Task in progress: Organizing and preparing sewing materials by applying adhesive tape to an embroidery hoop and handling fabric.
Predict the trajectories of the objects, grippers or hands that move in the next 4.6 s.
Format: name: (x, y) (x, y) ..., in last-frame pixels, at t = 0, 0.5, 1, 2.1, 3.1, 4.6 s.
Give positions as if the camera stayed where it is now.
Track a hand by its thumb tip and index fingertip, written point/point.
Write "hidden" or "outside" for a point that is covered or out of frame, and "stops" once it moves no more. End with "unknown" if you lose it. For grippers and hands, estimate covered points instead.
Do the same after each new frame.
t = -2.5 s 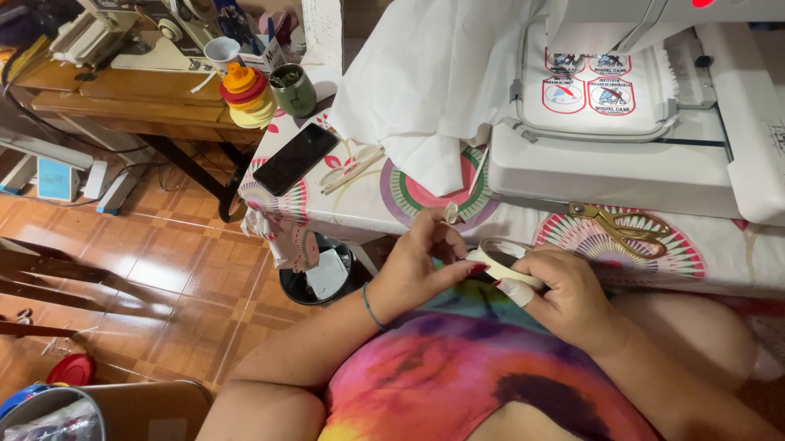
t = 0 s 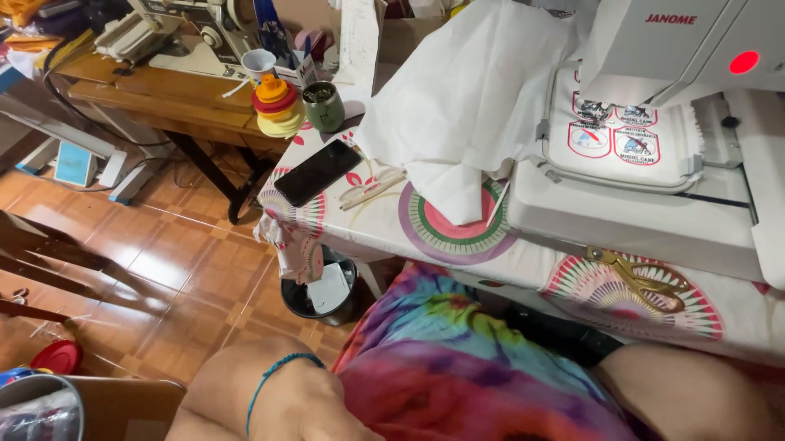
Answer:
roll of cream masking tape: hidden hidden (710, 336) (567, 285) (456, 245) (403, 204)
strip of cream masking tape: hidden hidden hidden (514, 314) (410, 295) (521, 263)
left hand: (341, 380)/(350, 392) (345, 415)/(363, 436) outside (515, 315)/(505, 300) (424, 253)/(423, 249) (498, 268)/(486, 220)

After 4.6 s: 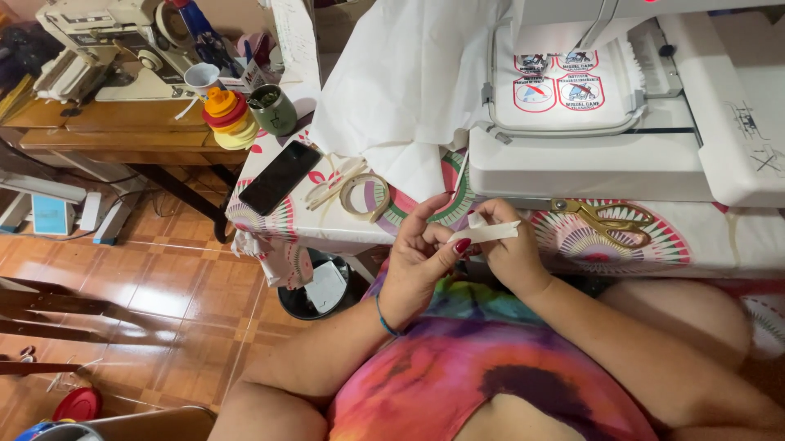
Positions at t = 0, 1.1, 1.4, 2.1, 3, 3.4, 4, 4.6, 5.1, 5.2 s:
strip of cream masking tape: (487, 233) (490, 229) (483, 238) (476, 254) (476, 244) (480, 235) (475, 243) (472, 254) (490, 253) (501, 244)
left hand: (463, 243)/(445, 197) (462, 249)/(447, 205) (470, 249)/(452, 207) (476, 249)/(455, 206) (464, 251)/(458, 257) (468, 245)/(459, 255) (468, 246)/(458, 254) (470, 251)/(458, 255) (480, 260)/(470, 259) (480, 262)/(472, 257)
right hand: (473, 221)/(471, 219) (476, 214)/(469, 228) (477, 217)/(472, 229) (462, 242)/(492, 211) (485, 222)/(493, 198) (481, 233)/(494, 197) (476, 230)/(491, 198) (472, 233)/(489, 202) (466, 241)/(483, 208) (466, 239)/(480, 208)

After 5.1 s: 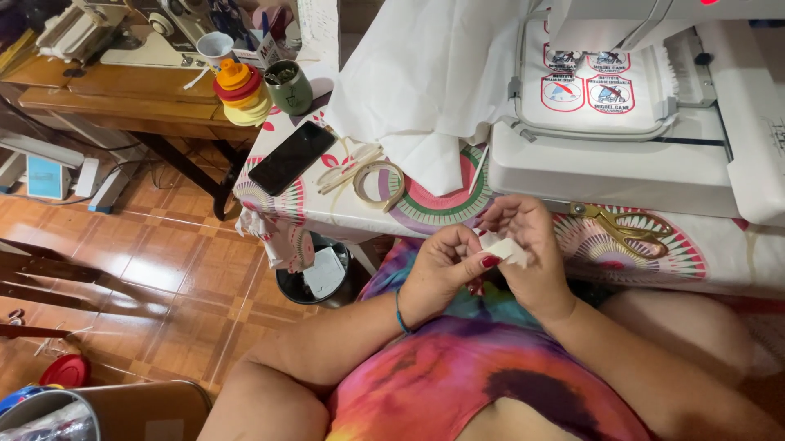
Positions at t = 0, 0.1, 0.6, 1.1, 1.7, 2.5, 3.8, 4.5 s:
strip of cream masking tape: (505, 250) (517, 242) (514, 257) (493, 317) (538, 311) (540, 306) (498, 265) (502, 257)
left hand: (494, 256)/(483, 255) (494, 258)/(485, 252) (503, 279)/(495, 269) (497, 278)/(493, 244) (518, 293)/(520, 286) (530, 306)/(510, 294) (487, 273)/(487, 271) (495, 277)/(494, 269)
right hand: (483, 236)/(502, 204) (483, 234)/(499, 203) (501, 247)/(449, 229) (502, 350)/(418, 285) (544, 332)/(430, 315) (529, 296)/(443, 318) (477, 252)/(478, 243) (487, 239)/(467, 225)

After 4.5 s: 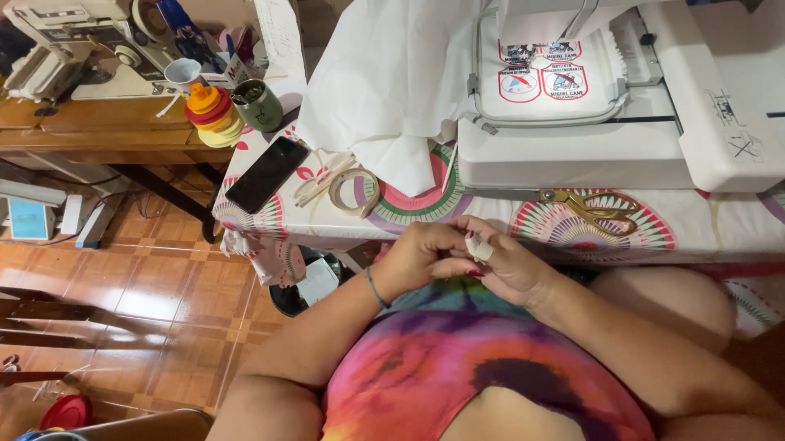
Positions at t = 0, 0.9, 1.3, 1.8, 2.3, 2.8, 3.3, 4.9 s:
strip of cream masking tape: (480, 249) (479, 248) (479, 247) (482, 255) (508, 253) (507, 234) (545, 212) (546, 206)
left hand: (475, 269)/(474, 261) (477, 237)/(475, 275) (470, 231)/(475, 260) (474, 240)/(473, 259) (441, 395)/(480, 385) (466, 415)/(485, 435) (456, 439)/(484, 435) outside/(432, 440)
right hand: (462, 232)/(443, 221) (466, 231)/(446, 226) (467, 235)/(446, 206) (471, 240)/(448, 209) (501, 238)/(490, 240) (494, 222)/(488, 207) (528, 213)/(522, 204) (531, 209)/(528, 196)

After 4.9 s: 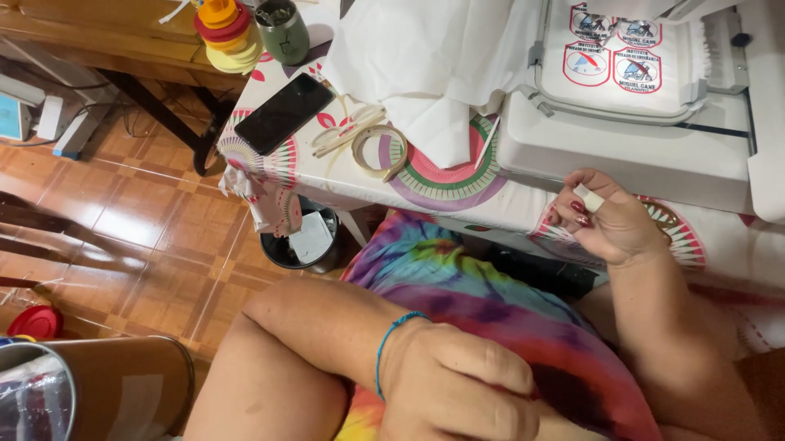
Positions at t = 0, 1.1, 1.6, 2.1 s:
strip of cream masking tape: (589, 197) (613, 295) (596, 286) (588, 276)
right hand: (571, 198)/(573, 184) (607, 291)/(597, 270) (593, 285)/(592, 273) (591, 281)/(588, 265)

